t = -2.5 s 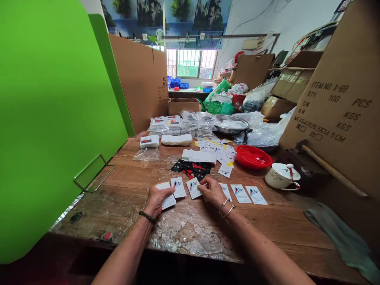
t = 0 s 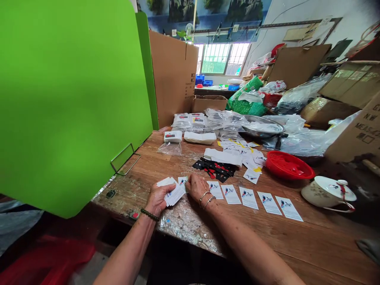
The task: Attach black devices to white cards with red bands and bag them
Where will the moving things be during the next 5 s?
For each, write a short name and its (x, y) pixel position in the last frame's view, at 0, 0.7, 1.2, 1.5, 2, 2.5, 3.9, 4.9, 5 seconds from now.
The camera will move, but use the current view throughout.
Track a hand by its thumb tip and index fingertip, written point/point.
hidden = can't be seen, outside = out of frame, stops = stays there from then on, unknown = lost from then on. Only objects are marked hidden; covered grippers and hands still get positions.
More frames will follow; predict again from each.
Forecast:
stack of white cards: (172, 192) (192, 204) (247, 219) (254, 217) (268, 227) (264, 227) (260, 225) (266, 229) (265, 230)
white printed card: hidden hidden hidden hidden hidden (281, 225) (297, 223) (319, 228) (321, 229)
white printed card: hidden hidden hidden hidden hidden hidden (282, 220) (288, 224) (287, 225)
left hand: (178, 185)/(174, 181) (204, 199)/(199, 187) (256, 210)/(248, 199) (264, 212)/(256, 202) (283, 223)/(271, 213) (280, 222)/(271, 214) (282, 220)/(267, 208) (289, 225)/(272, 214) (289, 226)/(271, 215)
right hand: (189, 183)/(190, 182) (205, 195)/(208, 200) (256, 204)/(252, 215) outside (303, 224)/(306, 225) (289, 221)/(290, 235) (306, 221)/(297, 224) (330, 224)/(325, 228) (329, 223)/(327, 228)

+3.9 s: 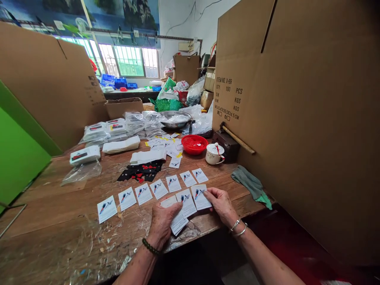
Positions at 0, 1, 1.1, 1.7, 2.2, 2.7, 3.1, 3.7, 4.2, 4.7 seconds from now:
stack of white cards: (175, 218) (178, 219) (178, 220) (176, 220) (176, 220) (175, 221) (170, 218) (167, 221) (155, 224) (157, 227)
white printed card: (201, 196) (214, 190) (215, 190) (220, 186) (223, 191) stops
white printed card: hidden (211, 196) (211, 197) (212, 197) (204, 189) (209, 195) stops
white printed card: hidden hidden hidden hidden hidden hidden hidden (182, 215) (178, 207) (178, 210)
left hand: (186, 203)/(180, 198) (189, 205)/(183, 201) (189, 206)/(182, 202) (186, 207)/(180, 201) (186, 207)/(180, 201) (183, 207)/(177, 202) (176, 210)/(173, 202) (179, 215)/(175, 204) (164, 213)/(159, 208) (168, 219)/(165, 208)
right hand: (203, 192)/(202, 196) (217, 184)/(218, 187) (217, 183)/(218, 187) (223, 185)/(222, 182) (206, 195)/(203, 193) (193, 198)/(197, 205) (195, 195)/(195, 196) (186, 203)/(188, 209) (184, 206)/(185, 210) (174, 209)/(178, 214)

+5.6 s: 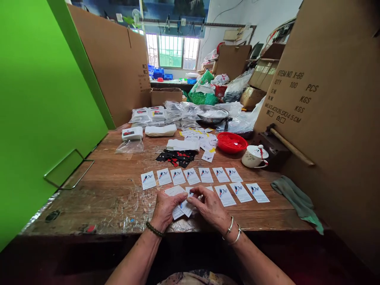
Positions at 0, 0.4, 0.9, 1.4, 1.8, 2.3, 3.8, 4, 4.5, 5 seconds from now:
stack of white cards: (178, 203) (171, 209) (151, 212) (160, 211) (157, 212) (145, 221) (125, 217) (128, 219) (133, 223) (131, 225)
white printed card: (188, 203) (180, 201) (181, 198) hidden hidden hidden (176, 209) stops
white printed card: hidden hidden hidden hidden (164, 202) (161, 204) (153, 204) (154, 209) (155, 206) (154, 204)
left hand: (188, 195)/(183, 189) (182, 202)/(178, 192) (161, 202)/(158, 195) (167, 202)/(162, 194) (165, 203)/(162, 194) (153, 208)/(156, 199) (134, 205)/(131, 201) (138, 207)/(134, 203) (142, 211)/(139, 202) (140, 213)/(136, 203)
right hand: (191, 196)/(192, 198) (185, 199)/(188, 203) (183, 196)/(185, 197) (171, 202)/(173, 204) (167, 201)/(171, 205) (161, 205)/(168, 208) (158, 202)/(161, 205) (161, 206)/(159, 209) (158, 202)/(164, 201) (156, 201)/(159, 197)

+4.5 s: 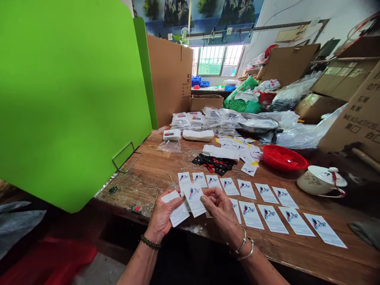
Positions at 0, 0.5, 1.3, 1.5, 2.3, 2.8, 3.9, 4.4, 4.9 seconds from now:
stack of white cards: (176, 208) (174, 209) (175, 217) (174, 218) (153, 211) (163, 215) (193, 187) (237, 174) (248, 162)
white printed card: (195, 199) (194, 198) (191, 193) (191, 195) (194, 201) stops
white printed card: hidden hidden hidden hidden (167, 188) (180, 193) hidden (183, 193) (183, 193)
left hand: (186, 200)/(181, 192) (183, 201)/(178, 192) (185, 206)/(180, 198) (186, 208)/(180, 199) (165, 202)/(158, 194) (175, 206)/(169, 198) (188, 173)/(190, 172) (231, 152)/(237, 157) (207, 158)/(205, 158)
right hand: (201, 196)/(204, 198) (198, 195)/(198, 193) (196, 192)/(198, 197) unknown

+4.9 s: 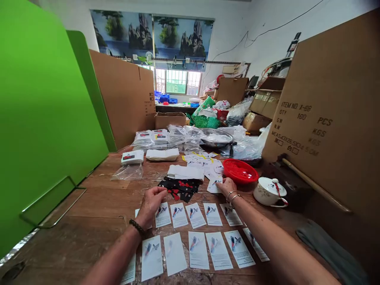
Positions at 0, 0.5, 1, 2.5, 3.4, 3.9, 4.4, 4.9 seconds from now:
bunch of black devices: hidden (178, 188) (176, 183) (204, 218) (210, 234) (215, 234) (217, 231) (227, 215)
left hand: (170, 192)/(168, 192) (178, 197)/(176, 186) (173, 183)/(176, 183) (203, 211)/(204, 208) (213, 228)/(212, 224) (219, 231)/(218, 224) (223, 230)/(221, 223) (238, 220)/(233, 212)
right hand: (215, 183)/(217, 181) (184, 192)/(185, 183) (189, 181)/(184, 182) (248, 199)/(245, 202) (230, 202)/(231, 205) (230, 203)/(228, 202) (232, 213)/(233, 208) (236, 210)/(234, 209)

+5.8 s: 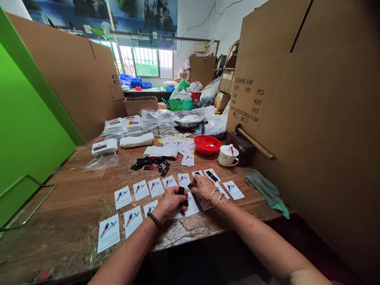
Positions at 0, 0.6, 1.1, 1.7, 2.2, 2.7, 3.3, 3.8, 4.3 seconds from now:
bunch of black devices: (183, 197) (190, 195) (203, 199) (207, 202) (209, 202) (217, 205) stops
flat black device: (191, 187) (236, 186) (237, 190) (237, 190) hidden hidden hidden hidden hidden
left hand: (188, 199)/(187, 196) (198, 196)/(198, 191) (211, 198)/(207, 195) (210, 205)/(208, 200) (214, 207)/(206, 200) (215, 209)/(219, 207) (210, 209)/(217, 208) stops
right hand: (194, 189)/(192, 185) (235, 183)/(236, 185) (209, 205)/(211, 204) (217, 183)/(216, 185) (213, 185)/(209, 186) (220, 194)/(213, 185) (221, 187)/(217, 183) (224, 187)/(219, 184) (224, 190)/(220, 189)

